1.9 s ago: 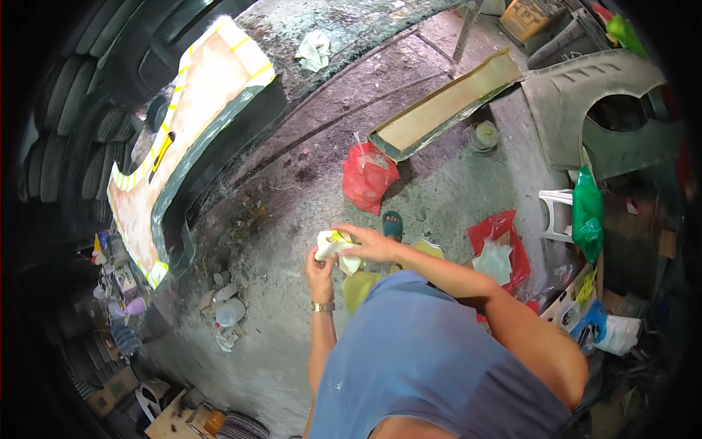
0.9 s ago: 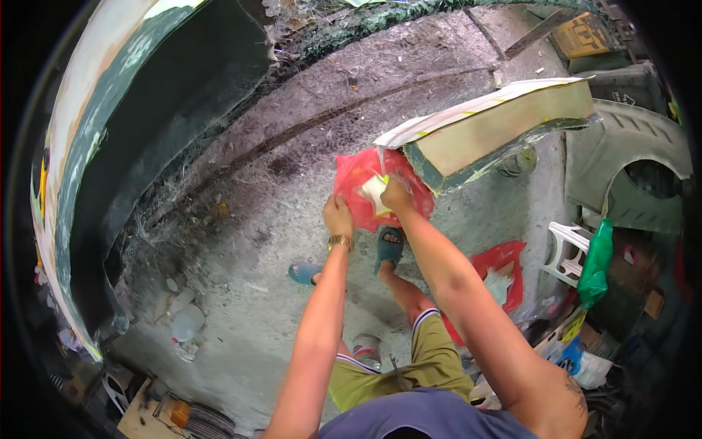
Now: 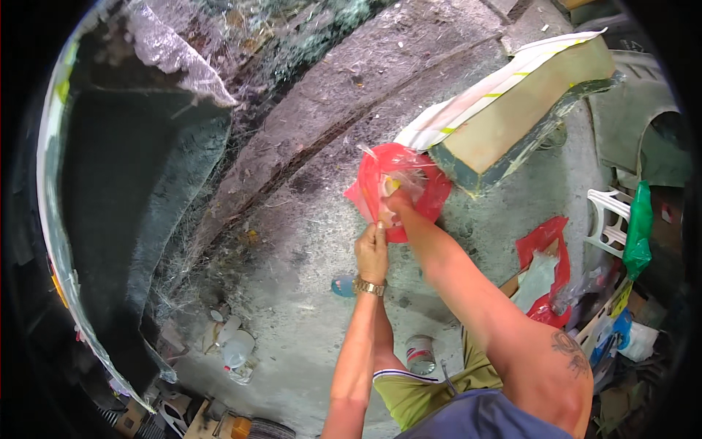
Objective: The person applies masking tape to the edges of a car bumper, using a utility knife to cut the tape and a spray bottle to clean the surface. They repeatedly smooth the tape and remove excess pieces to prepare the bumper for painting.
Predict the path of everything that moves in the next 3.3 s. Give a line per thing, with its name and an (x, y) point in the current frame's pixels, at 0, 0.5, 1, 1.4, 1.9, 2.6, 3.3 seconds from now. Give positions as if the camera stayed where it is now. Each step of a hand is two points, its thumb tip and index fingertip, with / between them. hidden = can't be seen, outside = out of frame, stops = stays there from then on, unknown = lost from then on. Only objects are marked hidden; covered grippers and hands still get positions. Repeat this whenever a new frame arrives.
crumpled white paper with yellow tape: (393, 189) (409, 226) (409, 226) (409, 226) hidden hidden hidden
red plastic trash bag: (399, 189) (391, 206) (405, 197) (411, 192) (378, 196) stops
left hand: (380, 223)/(382, 238) (362, 260)/(366, 273) (370, 217)/(372, 226) (403, 205)/(384, 197) (326, 338)/(329, 337) (324, 381)/(329, 377) (276, 379)/(280, 372)
right hand: (384, 197)/(391, 197) (406, 200)/(407, 197) (449, 206)/(449, 193) (466, 269)/(464, 254) (494, 284)/(492, 282) (162, 351)/(159, 334) (74, 273)/(67, 260)

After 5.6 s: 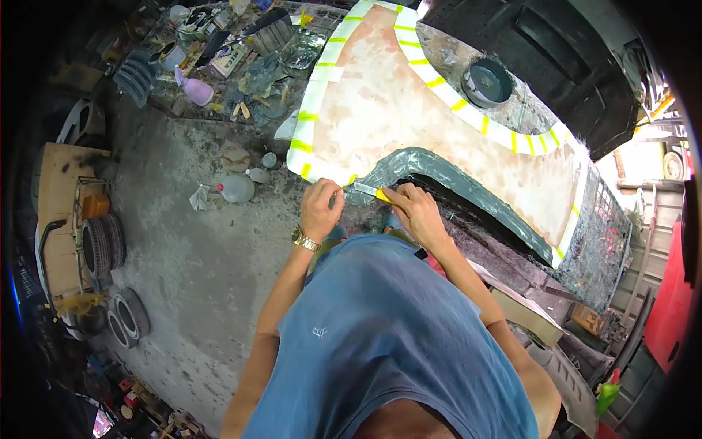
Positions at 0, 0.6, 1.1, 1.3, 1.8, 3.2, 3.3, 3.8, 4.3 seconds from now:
yellow utility knife: (380, 194) (380, 189) (379, 189) (379, 189) (369, 188) (358, 179) (354, 179) (346, 169) (342, 164)
white masking paper strip with yellow tape: (330, 175) (330, 170) (327, 173) (323, 176) (326, 176) (297, 174) (299, 173) (271, 165) (277, 121)
left hand: (341, 192)/(339, 189) (344, 184)/(342, 181) (330, 179)/(328, 178) (327, 184)/(324, 185) (331, 185)/(326, 186) (287, 180)/(284, 186) (288, 182)/(284, 188) (247, 173)/(246, 181) (266, 111)/(260, 114)
right hand: (395, 208)/(386, 191) (395, 202)/(385, 186) (395, 202)/(382, 187) (392, 198)/(383, 183) (380, 194)/(370, 183) (374, 188)/(358, 177) (371, 187)/(352, 176) (360, 181)/(342, 168) (364, 182)/(353, 165)

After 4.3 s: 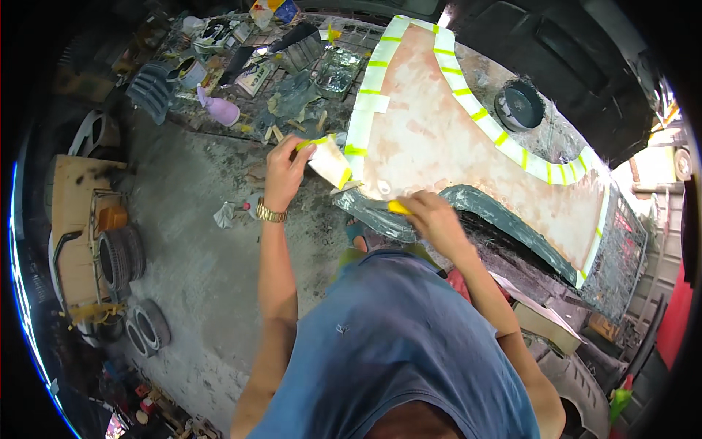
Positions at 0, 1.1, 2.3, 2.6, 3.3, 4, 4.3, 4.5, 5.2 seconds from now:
yellow utility knife: (397, 206) (504, 186) stops
white masking paper strip with yellow tape: (328, 159) (377, 154) (352, 177) (349, 188) (359, 197) (373, 179) (376, 171) (372, 159) (398, 179)
left hand: (313, 146)/(306, 148) (351, 163)/(355, 138) (360, 167)/(360, 163) (353, 160)/(350, 171) (369, 162)/(362, 170) (370, 171)/(372, 165) (375, 160)/(375, 158) (375, 154)/(376, 150) (351, 146)/(347, 153)
right hand: (413, 218)/(403, 202) (372, 185)/(375, 176) (373, 181)/(380, 176) (369, 196)/(370, 194) (365, 205)/(369, 199) (391, 177)/(397, 175) (394, 170)/(403, 170) (391, 158)/(400, 159) (375, 189)/(376, 186)

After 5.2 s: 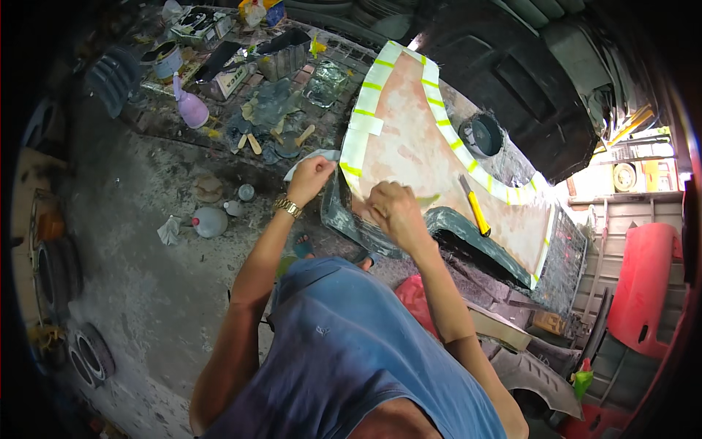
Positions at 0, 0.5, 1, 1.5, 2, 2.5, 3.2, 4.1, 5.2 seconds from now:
yellow utility knife: (476, 207) (476, 207) (476, 207) (476, 207) (472, 204) (463, 201) (516, 303) (517, 295) (483, 230)
white masking paper strip with yellow tape: (415, 202) (359, 212) (381, 200) (382, 219) (383, 240) stops
left hand: (335, 164)/(328, 171) (350, 167)/(342, 171) (361, 165)/(355, 168) (335, 175)/(330, 180) (306, 147)/(300, 135) (471, 194)/(470, 180) (512, 237)/(514, 233) (517, 277)/(520, 273) (482, 272)/(484, 263)
right hand: (371, 209)/(372, 206) (360, 222)/(360, 215) (392, 209)/(395, 207) (355, 236)/(357, 230) (468, 215)/(475, 212) (457, 209)/(463, 202) (503, 306)/(511, 301) (508, 297)/(512, 289) (478, 241)/(484, 226)

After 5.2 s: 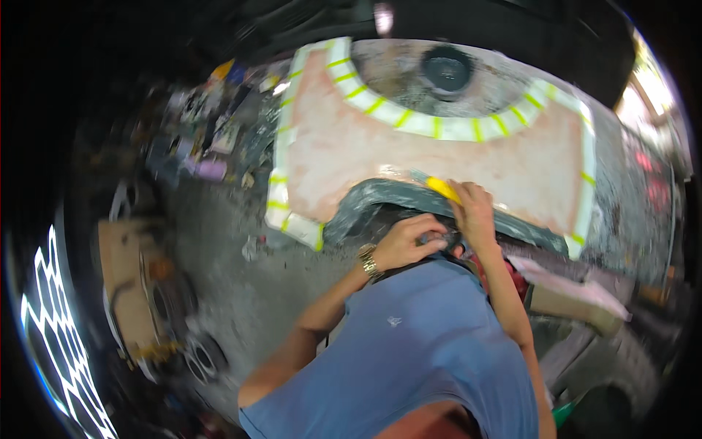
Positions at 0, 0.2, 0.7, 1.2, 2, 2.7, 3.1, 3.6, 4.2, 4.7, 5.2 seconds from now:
yellow utility knife: (442, 189) (427, 178) (432, 181) stops
purple spray bottle: (209, 169) (209, 169) (209, 169) (209, 169) (227, 161) (218, 187) (284, 288) (451, 304) (488, 278) (497, 270) (504, 271)
left hand: (441, 245)/(444, 233) (442, 245)/(440, 228) (284, 229)/(286, 229) (206, 172)/(204, 176) (221, 158)/(213, 146) (215, 185)/(210, 187) (288, 276)/(278, 270) (452, 307)/(463, 279) (435, 285)/(456, 268) (446, 265)/(461, 250) (457, 269)/(473, 256)
right hand: (452, 203)/(452, 182) (444, 193)/(443, 175) (459, 198)/(462, 177) (435, 325)/(433, 324) (381, 319)/(389, 313) (331, 293)/(340, 281) (299, 303)/(301, 273) (444, 295)/(478, 299) (511, 263)/(524, 260) (521, 249)/(529, 250) (527, 251)/(533, 254)

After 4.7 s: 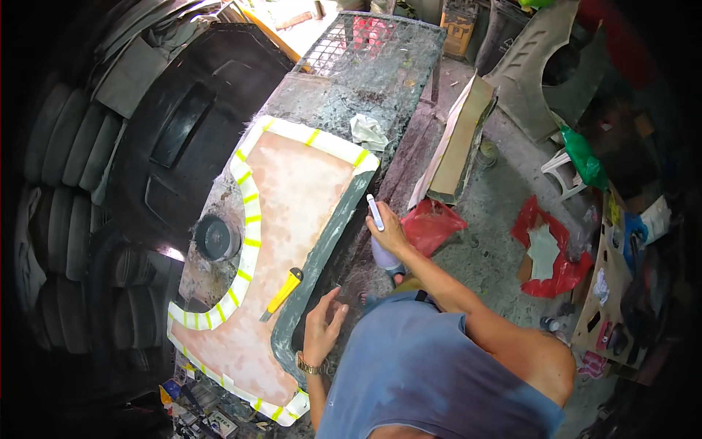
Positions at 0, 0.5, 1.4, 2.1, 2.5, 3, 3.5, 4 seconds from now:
white masking paper strip with yellow tape: (294, 408) (294, 408) (294, 408) (294, 408) (297, 404) (273, 438) (257, 438) outside
purple spray bottle: (384, 245) (387, 238) (390, 230) (341, 323) (324, 361) (321, 385) (298, 407) (311, 411)
left hand: (346, 308)/(339, 290) (354, 298)/(348, 279) (359, 298)/(352, 276) (360, 375)/(343, 373) (318, 396)/(307, 399) outside outside outside
right hand: (368, 218)/(372, 208) (372, 210)/(377, 203) (378, 207)/(381, 194) (341, 327)/(329, 329) (336, 359)/(324, 360) (333, 383)/(323, 378) (310, 400)/(304, 394) (303, 402)/(302, 394)

